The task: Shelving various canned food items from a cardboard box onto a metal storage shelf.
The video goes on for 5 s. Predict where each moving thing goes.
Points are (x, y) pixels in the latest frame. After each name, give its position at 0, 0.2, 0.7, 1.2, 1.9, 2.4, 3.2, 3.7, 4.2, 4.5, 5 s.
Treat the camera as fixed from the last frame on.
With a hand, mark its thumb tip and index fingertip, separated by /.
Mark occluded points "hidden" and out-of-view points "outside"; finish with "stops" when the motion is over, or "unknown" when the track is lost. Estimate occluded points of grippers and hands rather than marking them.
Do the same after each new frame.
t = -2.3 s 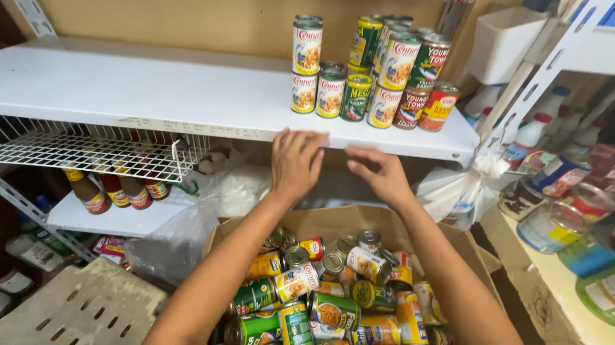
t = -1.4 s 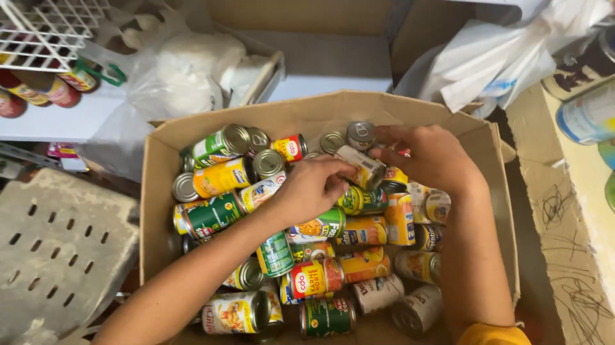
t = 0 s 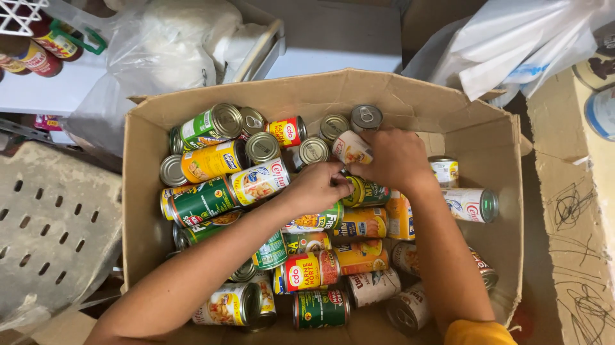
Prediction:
white Century Tuna can: (354, 149) (356, 141) (350, 122) (339, 10) outside outside outside outside outside hidden hidden
left hand: (351, 187)/(345, 180) (352, 180)/(351, 168) (349, 164)/(344, 132) (332, 63)/(334, 28) unknown
right hand: (352, 169)/(361, 138) (351, 153)/(368, 144) (355, 148)/(352, 120) (340, 44)/(339, 6) outside outside outside outside (345, 42)/outside (406, 154)/(378, 108) (397, 158)/(397, 123)

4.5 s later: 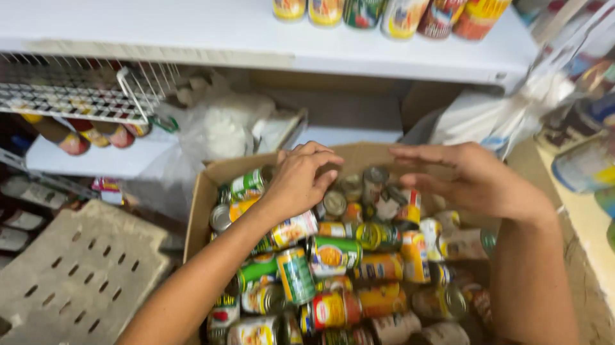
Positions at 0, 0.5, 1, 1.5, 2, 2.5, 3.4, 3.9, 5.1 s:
white Century Tuna can: hidden hidden hidden (341, 258) (341, 258) (339, 258) (329, 266) (333, 268) (334, 207)
green Fresca Tuna can: (334, 254) (334, 254) (329, 253) (352, 201) (367, 190) stops
white and yellow Century Tuna can: (294, 229) (294, 229) (294, 229) (294, 229) (299, 233) (299, 240) (294, 269) stops
left hand: (332, 177)/(340, 164) (354, 204)/(359, 193) (328, 225)/(336, 212) (337, 248)/(333, 239) (322, 263)/(323, 266) (319, 278)/(319, 277) (319, 293)/(312, 274) (321, 293)/(312, 273) (336, 223)/(333, 218)
right hand: (417, 184)/(392, 153) (411, 192)/(408, 167) (341, 272)/(331, 232) (358, 216)/(365, 188) (359, 250)/(368, 247) (350, 260)/(360, 258) (339, 278)/(340, 249) (342, 285)/(350, 256) (342, 227)/(349, 209)

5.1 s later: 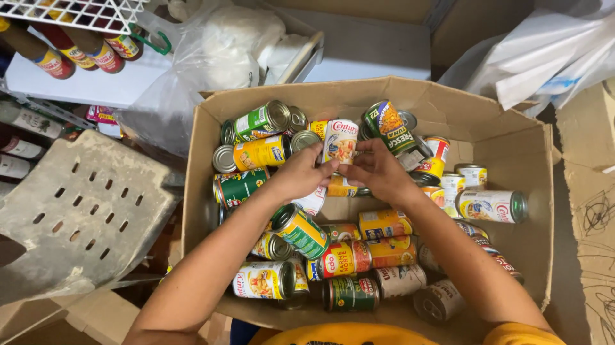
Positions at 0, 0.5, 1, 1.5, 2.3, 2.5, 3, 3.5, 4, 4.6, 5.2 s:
white Century Tuna can: (339, 143) (345, 113) outside outside outside outside outside outside outside stops
yellow Argentina meat can: (341, 186) (341, 186) (341, 186) (341, 186) (341, 186) (341, 186) (341, 186) (341, 186) (341, 186) (346, 155) (349, 137)
left hand: (338, 162)/(335, 156) (341, 142)/(344, 114) outside outside outside outside outside outside outside (336, 149)/(348, 137) (331, 160)/(329, 138)
right hand: (345, 166)/(354, 148) (348, 145)/(360, 101) outside outside outside outside outside outside outside (398, 152)/(386, 123) (363, 152)/(356, 130)

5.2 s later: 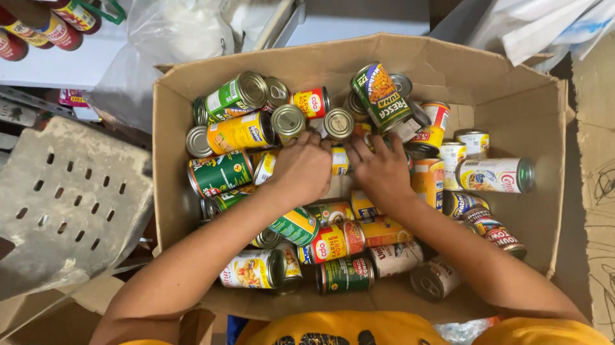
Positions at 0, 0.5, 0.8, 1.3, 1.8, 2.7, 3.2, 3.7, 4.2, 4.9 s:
yellow Argentina meat can: (338, 160) (338, 162) (345, 158) (336, 147) (347, 134) (347, 135) (356, 117) outside outside outside
left hand: (321, 178)/(319, 152) (320, 184)/(323, 148) (346, 186)/(324, 149) (336, 155)/(338, 154) (335, 142)/(330, 146) (339, 154)/(335, 147) (352, 140)/(339, 125) (451, 35)/outside outside outside
right hand: (358, 165)/(349, 142) (346, 184)/(351, 147) (346, 166)/(365, 142) (351, 168)/(347, 139) (353, 153)/(359, 124) (356, 150)/(360, 119) (368, 134)/(371, 97) (463, 33)/outside outside outside

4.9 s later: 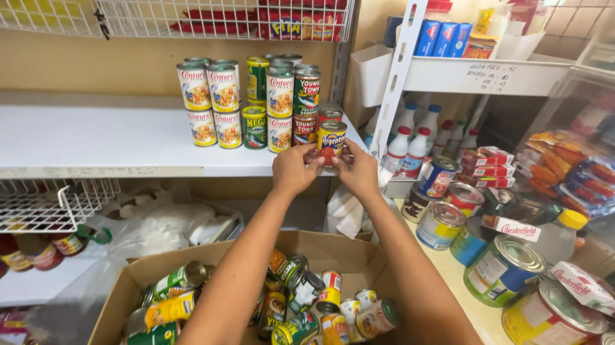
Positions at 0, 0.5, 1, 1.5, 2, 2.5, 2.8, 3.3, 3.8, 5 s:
yellow Argentina meat can: (332, 143) (330, 136) (328, 136) (328, 133) stops
green Mega Sardines can: (295, 330) (295, 330) (295, 330) (295, 330) (295, 330) (295, 330) (295, 330) (295, 330) (295, 330) (289, 300)
left hand: (324, 161)/(316, 147) (324, 153)/(315, 147) (321, 153)/(314, 148) (322, 150)/(313, 149) (322, 150)/(313, 150) (322, 149)/(312, 151) (323, 147)/(312, 152) (313, 184)/(310, 173) (284, 302)/(287, 296) (280, 311)/(274, 315)
right hand: (334, 158)/(344, 137) (332, 153)/(339, 145) (331, 152)/(337, 144) (329, 153)/(342, 134) (328, 151)/(340, 137) (326, 147)/(338, 136) (326, 145)/(337, 136) (340, 177)/(340, 163) (317, 294)/(307, 279) (303, 298)/(299, 291)

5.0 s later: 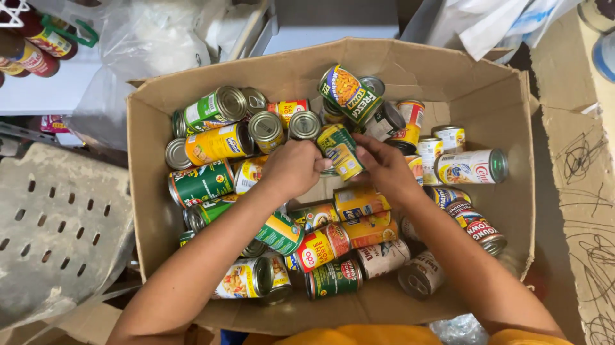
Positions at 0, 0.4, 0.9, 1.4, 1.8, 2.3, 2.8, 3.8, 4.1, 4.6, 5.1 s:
green Mega Sardines can: (340, 151) (346, 148) (338, 147) (345, 148) (346, 151) (347, 152) (347, 144) outside outside outside hidden
left hand: (328, 164)/(320, 167) (333, 162)/(330, 161) (344, 169)/(311, 174) (341, 164)/(333, 170) (340, 164)/(342, 155) (343, 162)/(338, 121) (342, 162)/(342, 106) outside unknown
right hand: (358, 149)/(352, 137) (366, 151)/(355, 147) (364, 158)/(363, 139) (365, 147)/(350, 147) (358, 155)/(350, 145) (360, 158)/(363, 120) (357, 160)/(366, 107) outside outside unknown

